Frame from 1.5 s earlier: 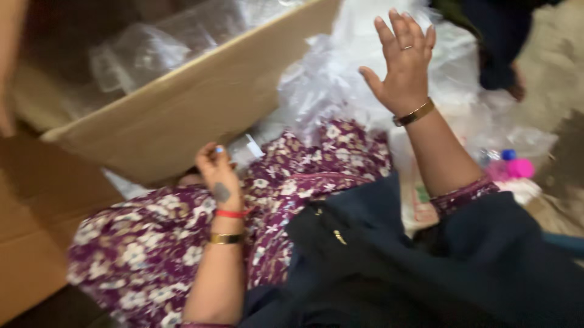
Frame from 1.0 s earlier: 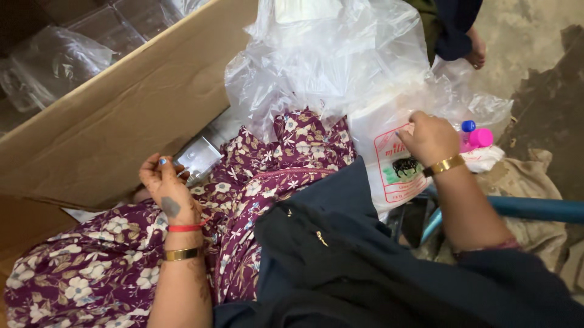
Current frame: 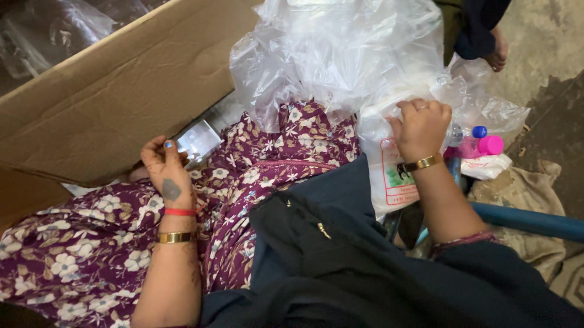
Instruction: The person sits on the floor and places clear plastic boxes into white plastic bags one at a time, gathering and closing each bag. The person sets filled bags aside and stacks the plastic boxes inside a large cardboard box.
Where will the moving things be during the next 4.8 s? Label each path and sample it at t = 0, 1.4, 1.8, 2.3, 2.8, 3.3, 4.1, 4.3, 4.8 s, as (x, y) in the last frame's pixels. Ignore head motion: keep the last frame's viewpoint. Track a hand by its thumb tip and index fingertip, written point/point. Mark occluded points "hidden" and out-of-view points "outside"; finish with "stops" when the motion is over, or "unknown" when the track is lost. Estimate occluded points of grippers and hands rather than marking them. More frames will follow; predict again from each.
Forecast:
white plastic bag: hidden (403, 103) (400, 106) (404, 128) (347, 184) (244, 200) (314, 171) (314, 164) (283, 167)
left hand: (169, 144)/(162, 141) (198, 139)/(192, 135) (201, 141)/(196, 137) (382, 171)/(380, 134) (347, 208)/(352, 195) (213, 229)/(209, 223) (342, 221)/(353, 208) (299, 198)/(280, 164) (251, 171)/(251, 167)
right hand: (390, 118)/(399, 112) (393, 117)/(393, 114) (398, 118)/(397, 117) (426, 143)/(426, 146) (378, 163)/(350, 148) (343, 153)/(338, 149) (290, 139)/(277, 143) (311, 140)/(297, 137) (313, 158)/(297, 126)

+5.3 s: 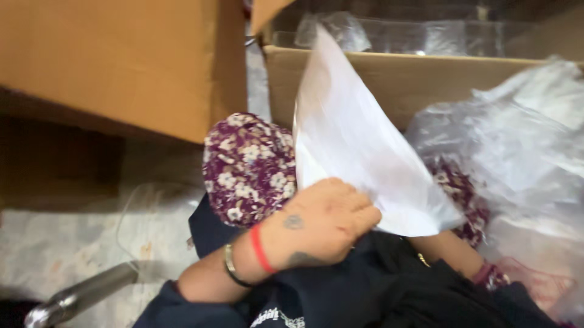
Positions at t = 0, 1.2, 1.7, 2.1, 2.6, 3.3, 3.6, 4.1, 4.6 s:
white plastic bag: (360, 150) (356, 173) (356, 199) (360, 199) (363, 160) (355, 155) (360, 161) (376, 194) (365, 204)
clear plastic box: (336, 142) (336, 142) (336, 142) (336, 142) (350, 144) (350, 145) (355, 146) (373, 181) (368, 188)
left hand: (355, 231)/(362, 223) (350, 176)/(347, 164) (349, 172)/(347, 172) (312, 143)/(323, 155) (319, 127)/(320, 126) (314, 130)/(320, 137) (320, 142)/(327, 144) (338, 166)/(344, 171) (348, 155)/(352, 165)
right hand: (378, 169)/(347, 175) (388, 157)/(383, 155) (373, 179)/(373, 169) (410, 203)/(404, 219) (355, 136)/(347, 138) (356, 115)/(350, 116) (350, 131)/(344, 134) (381, 165)/(372, 166) (389, 167)/(377, 166)

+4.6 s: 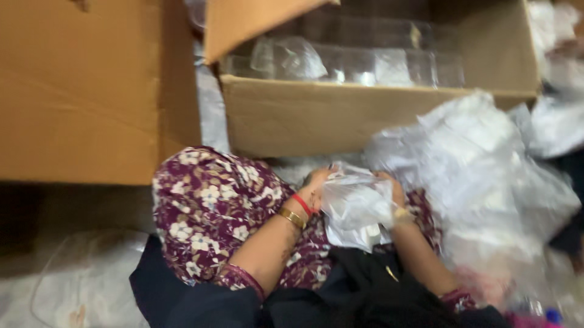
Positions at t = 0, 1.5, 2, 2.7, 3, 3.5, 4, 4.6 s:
white plastic bag: (356, 206) (442, 229) (329, 174) (241, 52) (211, 28) (184, 47) (203, 58) (216, 52)
cardboard box flap: (251, 20) outside outside outside outside outside outside outside
left hand: (336, 162)/(340, 171) (324, 66)/(308, 29) (238, 25)/outside (200, 28)/outside (139, 52)/(114, 28) (118, 64)/(108, 48) (121, 63)/(128, 55) (172, 40)/(185, 37)
right hand: (374, 170)/(363, 170) (481, 203)/(489, 197) (333, 137)/(329, 129) outside (269, 49)/(260, 38) (264, 83)/(260, 71) (276, 82)/(272, 75) outside/(276, 0)

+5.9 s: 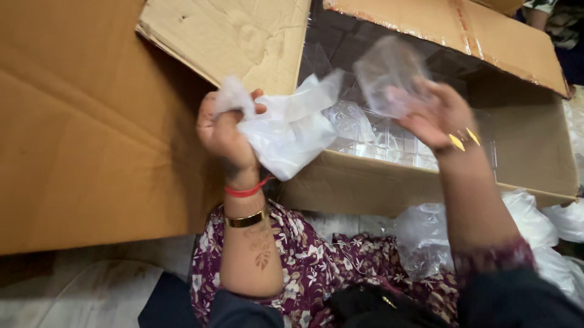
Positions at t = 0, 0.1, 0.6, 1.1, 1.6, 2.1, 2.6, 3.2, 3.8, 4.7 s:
white plastic bag: (283, 128) (278, 130) (278, 119) (345, 178) (345, 176) (351, 181) (339, 175) (338, 174) (382, 141) (378, 154)
cardboard box flap: (237, 36) (234, 44) (262, 74) (274, 10) stops
clear plastic box: (392, 77) (423, 118) (338, 223) (335, 217) (339, 219) (339, 219) (339, 219) hidden hidden hidden
clear plastic box: hidden hidden hidden hidden hidden (326, 43) (413, 183) (347, 220) (344, 214) (337, 208)
crumpled clear plastic packet: (349, 123) (349, 123) (349, 123) (349, 123) (349, 123) (349, 123) (349, 123) (349, 123) (349, 123) (330, 103)
left hand: (235, 104)/(239, 99) (220, 109)/(227, 92) (216, 98)/(208, 65) (333, 171)/(325, 172) (335, 176)/(332, 175) (339, 178)/(339, 178) (335, 170)/(338, 171) (332, 170)/(334, 169) (365, 154)/(372, 148) (368, 153)/(361, 151)
right hand: (429, 81)/(411, 77) (461, 149)/(442, 115) (356, 227)/(354, 208) (344, 219)/(347, 202) (383, 145)/(378, 150) (312, 76)/(321, 49) (460, 209)/(461, 196) (360, 208)/(366, 203) (352, 206)/(359, 196) (334, 124)/(325, 88)

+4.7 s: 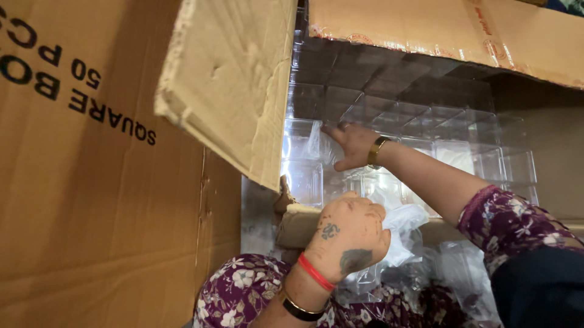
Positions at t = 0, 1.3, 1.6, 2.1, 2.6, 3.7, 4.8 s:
white plastic bag: (397, 232) (289, 178) (264, 215) (252, 217) (280, 238) (258, 250) (251, 245)
cardboard box flap: (237, 82) (178, 85) (170, 88) (190, 82) (187, 78) (160, 88) (171, 91)
crumpled clear plastic packet: (333, 146) (346, 132) (500, 163) hidden hidden hidden hidden
clear plastic box: hidden hidden hidden hidden hidden (347, 166) (314, 178)
left hand: (385, 232)/(375, 228) (254, 181)/(240, 150) (197, 199)/(224, 181) (170, 200)/(176, 163) (254, 203)/(256, 198) (206, 229)/(227, 172) (214, 225)/(233, 152)
right hand: (340, 167)/(326, 126) (344, 156)/(341, 121) (482, 206)/(543, 143) (499, 174)/(480, 165) (408, 201)/(401, 167) (352, 157)/(344, 139) (330, 140)/(306, 157)

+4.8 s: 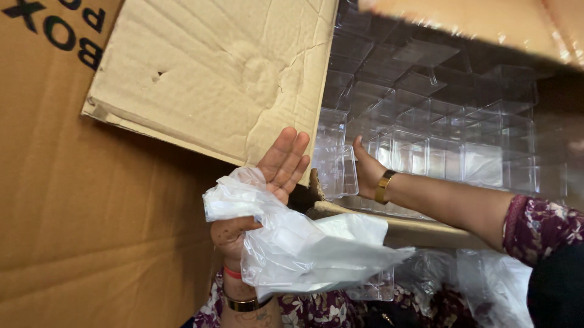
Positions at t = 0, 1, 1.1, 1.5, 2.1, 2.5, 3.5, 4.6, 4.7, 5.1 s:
white plastic bag: (297, 244) (271, 233) (268, 230) (267, 228) (267, 232) (261, 240) (257, 227) (258, 238) (255, 236) (251, 216)
cardboard box flap: (224, 77) (218, 106) (227, 111) (225, 107) (213, 83) (220, 66) (205, 83) (214, 61) (213, 59) (215, 95)
clear plastic box: (338, 171) (400, 127) (453, 124) outside (374, 286) stops
clear plastic box: hidden hidden hidden hidden hidden (336, 167) (398, 292) (400, 314) stops
clear plastic box: hidden hidden hidden (325, 134) (325, 134) (325, 134) (325, 134) (334, 125) (340, 111) outside
left hand: (260, 221)/(281, 146) (258, 216)/(282, 134) (248, 210)/(277, 135) (238, 200)/(263, 124) (243, 200)/(269, 141) (245, 213)/(277, 166) (229, 193)/(238, 122) (242, 202)/(273, 162) (241, 198)/(272, 156) (227, 178)/(244, 130)
right hand: (359, 134)/(330, 149) (425, 121)/(409, 120) (478, 126)/(467, 106) (458, 327)/(435, 259) (437, 209)/(437, 194) (344, 176)/(343, 152) (421, 260)/(438, 242) (332, 112)/(331, 119) (345, 95)/(353, 94) (453, 319)/(443, 253)

